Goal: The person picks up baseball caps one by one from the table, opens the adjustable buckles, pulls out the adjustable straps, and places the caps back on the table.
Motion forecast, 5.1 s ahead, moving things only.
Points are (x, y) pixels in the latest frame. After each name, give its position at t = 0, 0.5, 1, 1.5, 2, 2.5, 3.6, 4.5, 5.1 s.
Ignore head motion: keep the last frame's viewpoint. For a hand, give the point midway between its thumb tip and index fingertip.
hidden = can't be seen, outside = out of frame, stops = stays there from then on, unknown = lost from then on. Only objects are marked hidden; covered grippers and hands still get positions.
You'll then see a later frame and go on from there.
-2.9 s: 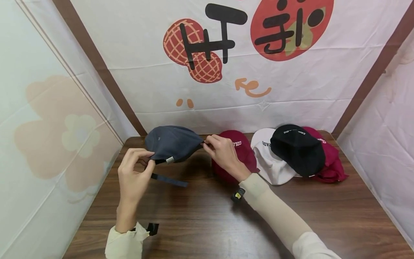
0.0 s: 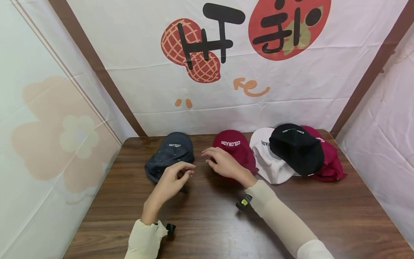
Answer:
burgundy Colorado baseball cap: (234, 153) (234, 153) (234, 153) (230, 157) (231, 157) (230, 152) (236, 162) (228, 158) (227, 159)
left hand: (185, 170) (205, 169) (215, 167) (215, 173) (215, 171) (214, 161) (213, 151) (203, 142) (200, 142)
right hand: (195, 158) (219, 155) (234, 160) (234, 171) (238, 171) (237, 160) (242, 149) (234, 157) (241, 159)

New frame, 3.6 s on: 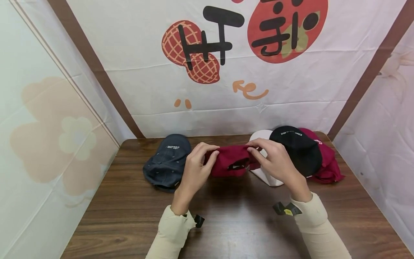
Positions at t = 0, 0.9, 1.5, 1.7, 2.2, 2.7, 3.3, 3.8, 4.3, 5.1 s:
burgundy Colorado baseball cap: (232, 160) (226, 157) (224, 158) (224, 162) (229, 169) (230, 169) (234, 185) (235, 187) (235, 189) (236, 194)
left hand: (211, 150) (201, 142) (198, 141) (198, 140) (202, 141) (207, 143) (231, 159) (228, 157) (224, 154) (223, 153)
right hand: (239, 148) (231, 156) (238, 159) (240, 154) (241, 152) (238, 151) (233, 155) (233, 156) (234, 156) (231, 160)

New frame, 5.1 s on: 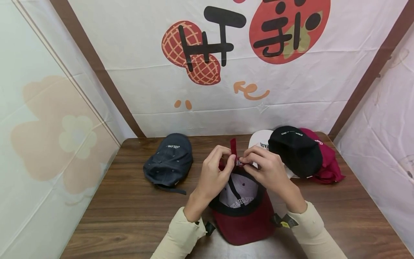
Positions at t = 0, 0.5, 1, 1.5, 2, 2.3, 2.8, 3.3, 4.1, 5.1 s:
left hand: (226, 157) (228, 164) (225, 162) (225, 161) (222, 160) (220, 159) (217, 157) (223, 155) (231, 159) (232, 158)
right hand: (234, 163) (234, 164) (232, 162) (232, 162) (235, 160) (238, 159) (242, 158) (239, 159) (235, 162) (236, 161)

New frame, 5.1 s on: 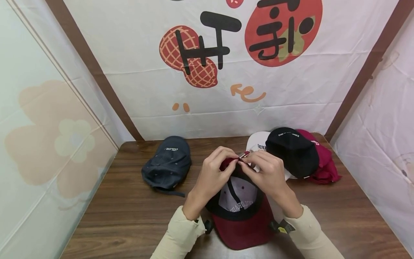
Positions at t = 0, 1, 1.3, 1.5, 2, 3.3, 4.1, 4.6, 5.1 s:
burgundy Colorado baseball cap: (239, 202) (239, 202) (239, 202) (239, 200) (242, 198) (242, 198) (242, 198) (238, 198) (230, 194)
left hand: (229, 159) (228, 158) (227, 158) (225, 158) (223, 156) (228, 168) (223, 162) (216, 156) (210, 152)
right hand: (234, 162) (236, 161) (236, 160) (237, 159) (241, 157) (241, 155) (237, 159) (232, 161) (230, 163)

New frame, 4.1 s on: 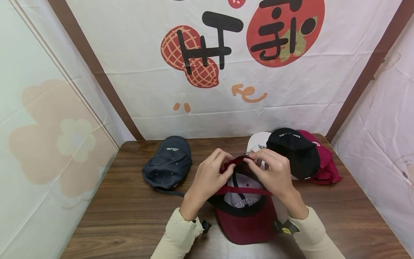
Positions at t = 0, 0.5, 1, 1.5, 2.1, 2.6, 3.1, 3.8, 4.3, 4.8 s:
burgundy Colorado baseball cap: (243, 199) (239, 198) (231, 195) (224, 186) (216, 179) (214, 175) (215, 167) (217, 151) (215, 145) (214, 149)
left hand: (224, 163) (217, 157) (211, 153) (203, 147) (193, 143) (189, 141) (189, 141) (191, 140) (191, 141) (195, 151)
right hand: (238, 159) (234, 162) (232, 163) (232, 165) (230, 168) (229, 172) (234, 167) (236, 155) (231, 150) (229, 154)

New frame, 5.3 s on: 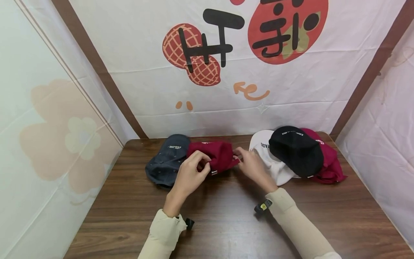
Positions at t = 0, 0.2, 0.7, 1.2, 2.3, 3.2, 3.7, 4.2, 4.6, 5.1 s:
left hand: (201, 163) (200, 167) (199, 170) (199, 171) (210, 163) (229, 157) (241, 154) (253, 148) (263, 146) (270, 141)
right hand: (225, 155) (222, 157) (220, 158) (218, 160) (230, 162) (253, 154) (274, 147) (290, 145) (299, 145) (299, 145)

